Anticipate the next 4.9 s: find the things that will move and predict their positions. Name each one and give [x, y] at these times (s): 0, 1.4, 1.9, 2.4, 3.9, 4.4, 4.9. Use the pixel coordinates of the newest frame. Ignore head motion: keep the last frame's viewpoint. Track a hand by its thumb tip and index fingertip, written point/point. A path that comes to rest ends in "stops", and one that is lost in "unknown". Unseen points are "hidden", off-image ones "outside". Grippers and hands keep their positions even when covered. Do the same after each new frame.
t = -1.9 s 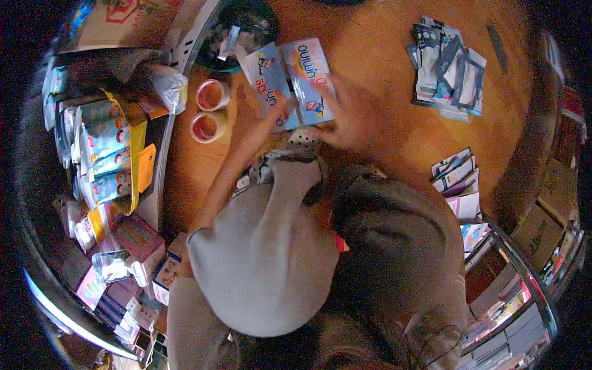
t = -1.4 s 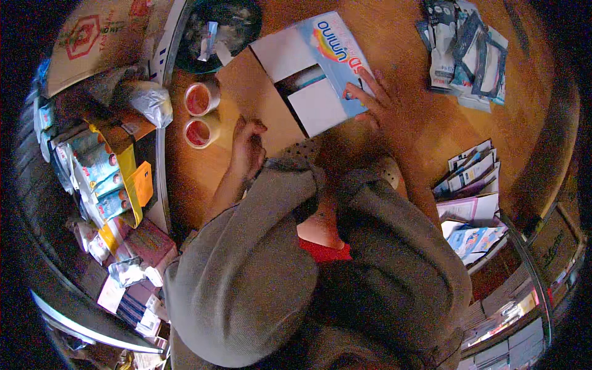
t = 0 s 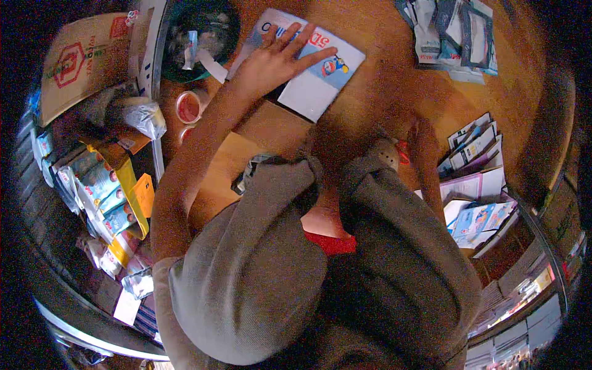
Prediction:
blue Umino kids mask box: [296, 74] [343, 80] [339, 77] [336, 78] [355, 77] [352, 78] [314, 57]
red-handled scissors: [403, 148] [368, 122] [365, 122] [368, 122] [443, 172] [412, 152] [413, 155]
left hand: [297, 61]/[335, 53] [307, 72]/[334, 50] [292, 78]/[323, 52] [282, 80]/[317, 52] [316, 123]/[311, 118] [335, 108]/[358, 47] [324, 55]/[326, 3]
right hand: [412, 125]/[416, 115] [388, 126]/[371, 137] [387, 129]/[365, 139] [385, 136]/[364, 144] [441, 171]/[441, 157] [429, 153]/[430, 147] [347, 62]/[349, 38]

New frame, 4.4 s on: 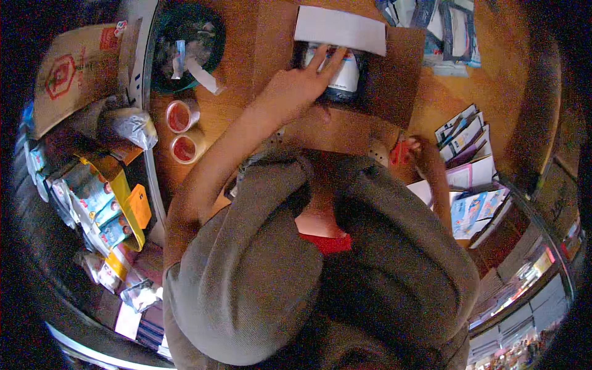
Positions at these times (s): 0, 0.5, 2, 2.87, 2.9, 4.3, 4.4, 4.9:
blue Umino kids mask box: [338, 79] [330, 65] [333, 97] [339, 96] [334, 97] [271, 77] [191, 240] hidden
stack of packaged masks: [337, 74] [329, 66] [322, 62] hidden hidden hidden hidden hidden
left hand: [323, 110]/[342, 49] [310, 58]/[310, 7] [288, 61]/[293, 35] [255, 72]/[243, 53] [260, 78]/[250, 60] [182, 55]/[180, 62] [80, 101]/[95, 113] unknown
right hand: [418, 148]/[418, 142] [332, 63]/[333, 40] [371, 97]/[383, 42] [419, 71]/[434, 45] [396, 75]/[410, 43] [476, 212]/[500, 127] [405, 330]/[500, 350] unknown

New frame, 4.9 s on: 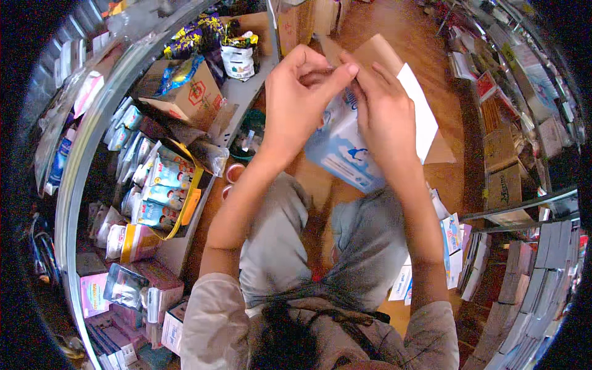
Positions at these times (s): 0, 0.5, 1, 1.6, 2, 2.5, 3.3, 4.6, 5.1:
blue Umino kids mask box: [361, 129] [335, 166] [340, 171] [335, 175] [334, 178] [337, 182] [338, 179] [341, 189] [343, 154]
left hand: [349, 70]/[331, 76] [343, 114]/[335, 107] [338, 111]/[335, 108] [321, 107]/[318, 105] [325, 108]/[322, 106] [341, 111]/[330, 109] [338, 109]/[334, 108] [355, 122]/[348, 117] [293, 88]/[294, 94]
right hand: [355, 89]/[349, 55] [348, 118]/[355, 109] [345, 125]/[353, 112] [334, 132]/[340, 116] [339, 128]/[344, 115] [346, 125]/[350, 115] [352, 119]/[349, 111] [358, 114]/[365, 118] [425, 91]/[409, 98]

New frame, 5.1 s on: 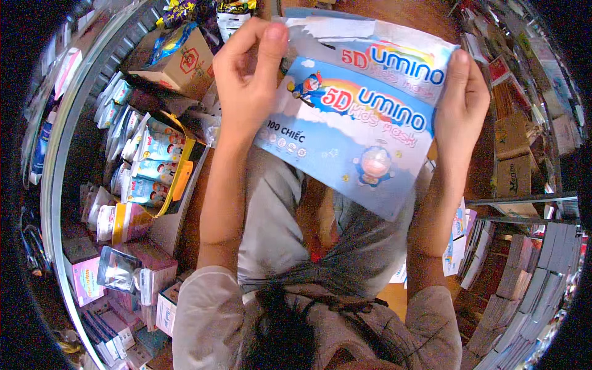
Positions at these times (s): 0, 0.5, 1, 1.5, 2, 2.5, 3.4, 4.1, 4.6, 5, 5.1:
blue Umino kids mask box: [352, 116] [343, 115] [360, 96] [376, 99] [367, 104] [356, 121] [315, 132] [324, 118] [337, 141] [352, 139] [352, 143]
tape strip with white paper residue: [319, 39] [270, 28] [186, 38] [227, 89] [250, 96] hidden hidden hidden hidden hidden hidden
left hand: [288, 32]/[291, 42] [232, 26]/[248, 35] [139, 64]/[145, 59] [216, 87]/[219, 92] [266, 103]/[263, 101] [285, 70]/[285, 60] [352, 48]/[340, 46] [337, 50]/[332, 52] [371, 79]/[346, 70] [370, 74]/[355, 71] [369, 72]/[359, 70]
right hand: [453, 50]/[431, 59] [441, 43]/[418, 49] [425, 35]/[417, 42] [414, 63]/[408, 69] [407, 59]/[397, 63] [451, 50]/[440, 44] [314, 100]/[347, 61] [355, 87]/[371, 78] [356, 99]/[362, 93] [360, 101]/[365, 94] [360, 100]/[365, 87]

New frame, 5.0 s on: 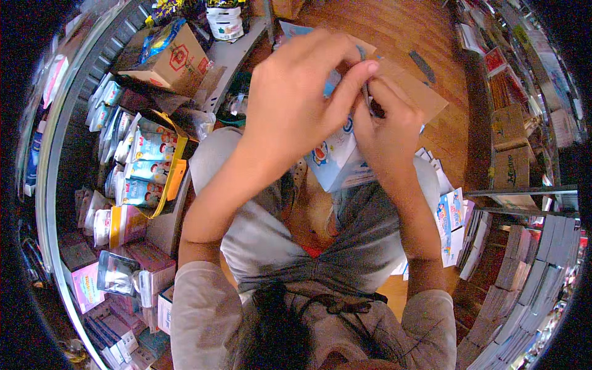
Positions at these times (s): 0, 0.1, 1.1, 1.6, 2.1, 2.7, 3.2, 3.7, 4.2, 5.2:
blue Umino kids mask box: [347, 134] [347, 139] [337, 128] [336, 139] [324, 131] [330, 127] [339, 114] [360, 117] [406, 120] [386, 97]
long clear tape strip: hidden hidden hidden hidden hidden [324, 24] [233, 7] [245, 33] [220, 97] hidden
small clear tape piece: hidden hidden hidden hidden hidden hidden [254, 159] [284, 159] [340, 132] [299, 100]
left hand: [365, 66]/[350, 63] [364, 63]/[354, 62] [361, 62]/[335, 50] [379, 66]/[358, 61] [365, 52]/[354, 51] [307, 17]/[291, 31] [181, 7]/[198, 9] [173, 35]/[182, 37] [238, 81]/[240, 87] [301, 89]/[293, 95]
right hand: [355, 94]/[361, 87] [355, 92]/[360, 80] [375, 75]/[380, 88] [369, 87]/[374, 78] [362, 78]/[366, 82] [387, 64]/[371, 70] [423, 56]/[402, 55] [433, 73]/[421, 69] [478, 99]/[470, 96] [461, 78]/[448, 71]

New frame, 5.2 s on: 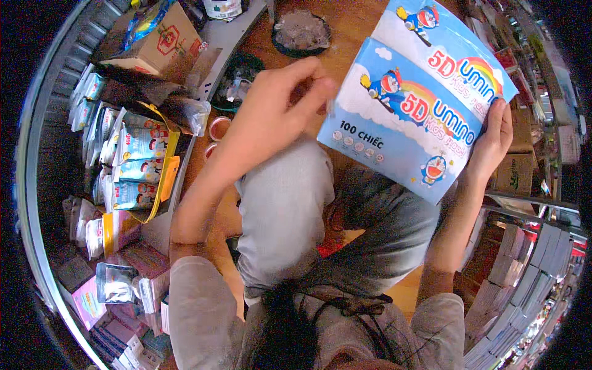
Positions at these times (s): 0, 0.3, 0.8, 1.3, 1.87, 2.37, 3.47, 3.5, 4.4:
blue Umino kids mask box: [416, 102] [437, 101] [426, 106] [427, 96] [410, 99] [414, 100] [424, 44] [417, 38] [392, 52]
small clear tape piece: [328, 104] [262, 76] hidden hidden hidden hidden hidden hidden hidden
left hand: [333, 90]/[321, 95] [259, 62]/[255, 67] [232, 92]/[228, 88] [372, 118]/[401, 81] [391, 156]/[417, 123] [391, 162]/[440, 139] [391, 58]/[363, 29] [386, 55]/[358, 27] [349, 94]/[372, 81]
right hand: [500, 100]/[485, 87] [507, 109]/[494, 97] [493, 112]/[477, 104] [494, 115]/[474, 104] [473, 103]/[465, 94] [479, 102]/[469, 92] [494, 104]/[486, 79] [489, 100]/[485, 80] [417, 109]/[472, 77]

